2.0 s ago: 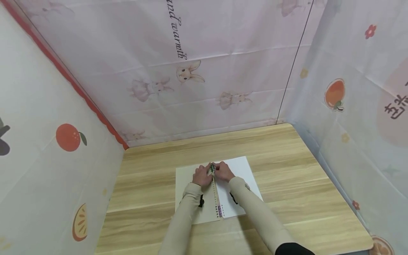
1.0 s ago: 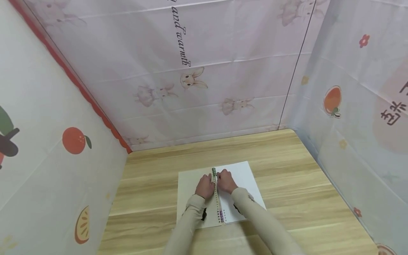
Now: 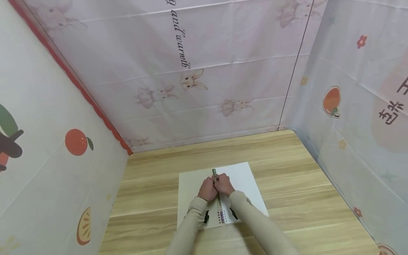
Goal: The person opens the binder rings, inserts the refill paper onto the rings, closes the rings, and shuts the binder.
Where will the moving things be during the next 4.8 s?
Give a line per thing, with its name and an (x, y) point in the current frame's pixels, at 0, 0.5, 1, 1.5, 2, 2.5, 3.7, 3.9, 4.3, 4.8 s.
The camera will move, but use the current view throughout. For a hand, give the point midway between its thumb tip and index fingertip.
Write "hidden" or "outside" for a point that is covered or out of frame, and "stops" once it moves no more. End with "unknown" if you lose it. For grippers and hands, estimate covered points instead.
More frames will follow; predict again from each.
left hand: (213, 183) (211, 180) (209, 193) (207, 190) (210, 197) (213, 206) (210, 211) (211, 211) stops
right hand: (212, 182) (213, 182) (222, 191) (219, 189) (219, 194) (218, 203) (218, 209) stops

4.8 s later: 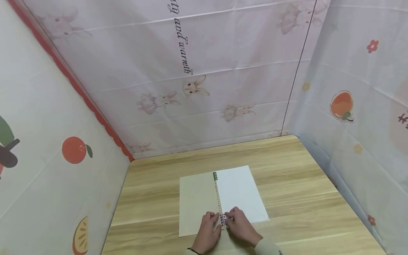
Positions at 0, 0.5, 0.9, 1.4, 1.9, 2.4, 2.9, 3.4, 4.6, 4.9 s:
left hand: (217, 218) (219, 219) (219, 220) (219, 220) (218, 224) (221, 229) (222, 230) (221, 229) (180, 206) (173, 207)
right hand: (221, 217) (220, 219) (219, 220) (220, 219) (221, 222) (221, 233) (221, 236) (221, 235) (252, 193) (253, 194)

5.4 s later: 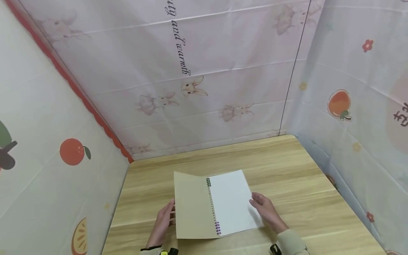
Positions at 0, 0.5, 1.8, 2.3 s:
loose-leaf ring binder with white paper: (215, 205) (227, 203) stops
left hand: (173, 200) (197, 190) (215, 190) (217, 192)
right hand: (248, 197) (245, 197) (232, 211) (232, 215)

